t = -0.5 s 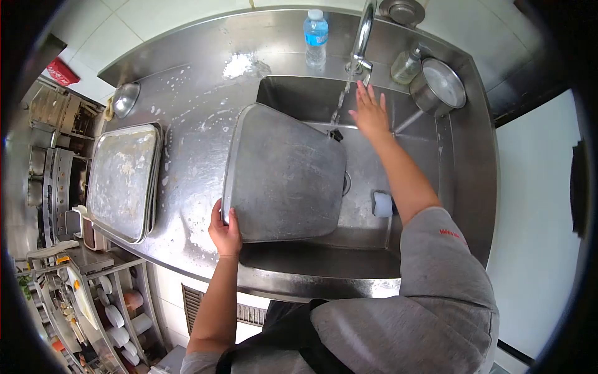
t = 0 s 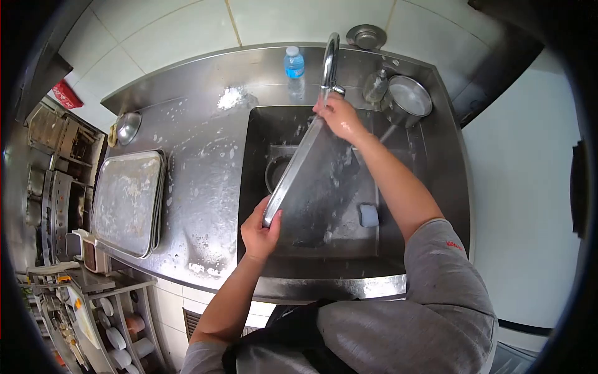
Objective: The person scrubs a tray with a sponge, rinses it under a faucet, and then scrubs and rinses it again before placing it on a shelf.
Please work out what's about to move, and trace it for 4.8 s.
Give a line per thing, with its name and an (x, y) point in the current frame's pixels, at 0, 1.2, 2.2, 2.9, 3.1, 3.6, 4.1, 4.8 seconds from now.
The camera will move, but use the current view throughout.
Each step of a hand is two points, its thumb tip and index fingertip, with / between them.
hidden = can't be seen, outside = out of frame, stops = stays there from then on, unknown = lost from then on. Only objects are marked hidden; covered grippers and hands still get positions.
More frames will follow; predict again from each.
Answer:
large metal tray: (304, 173) (326, 160) (363, 174) (350, 239) (347, 227) (306, 193) (293, 177) (297, 194)
left hand: (279, 211)/(270, 196) (326, 116)/(311, 118) (332, 92)/(331, 102) (291, 216)/(290, 198) (288, 223)/(273, 191) (214, 191)/(214, 180) (217, 221)/(225, 218) (237, 247)/(240, 241)
right hand: (316, 106)/(318, 105) (341, 117)/(344, 102) (417, 128)/(432, 146) (434, 281)/(447, 273) (410, 273)/(412, 263) (398, 207)/(394, 202) (371, 145)/(380, 137) (317, 152)/(325, 134)

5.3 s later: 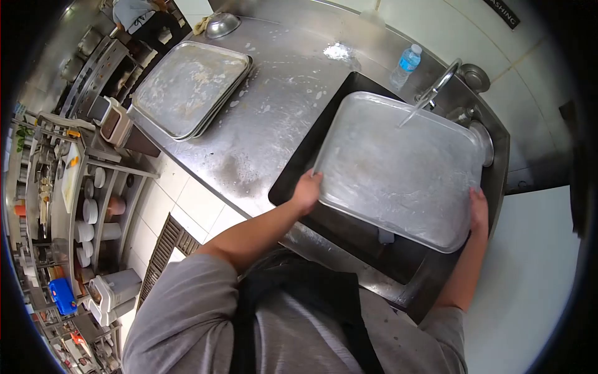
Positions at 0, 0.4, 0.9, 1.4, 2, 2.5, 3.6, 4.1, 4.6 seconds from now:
large metal tray: (400, 170) (439, 190) (405, 174) (362, 145) (342, 122) outside (84, 73) (98, 57) (108, 37)
left hand: (322, 173)/(327, 170) (365, 174)/(367, 176) (407, 106)/(406, 104) (352, 104)/(349, 99) (289, 100)/(302, 82) (58, 65)/(65, 37) (37, 120)/(46, 111) (65, 93)/(77, 86) (86, 69)/(96, 59)
right hand: (471, 186)/(468, 183) (500, 200)/(499, 193) (455, 152)/(456, 149) (392, 85)/(386, 91) (422, 101)/(430, 105) (358, 150)/(364, 143) (256, 39)/(252, 44) outside outside

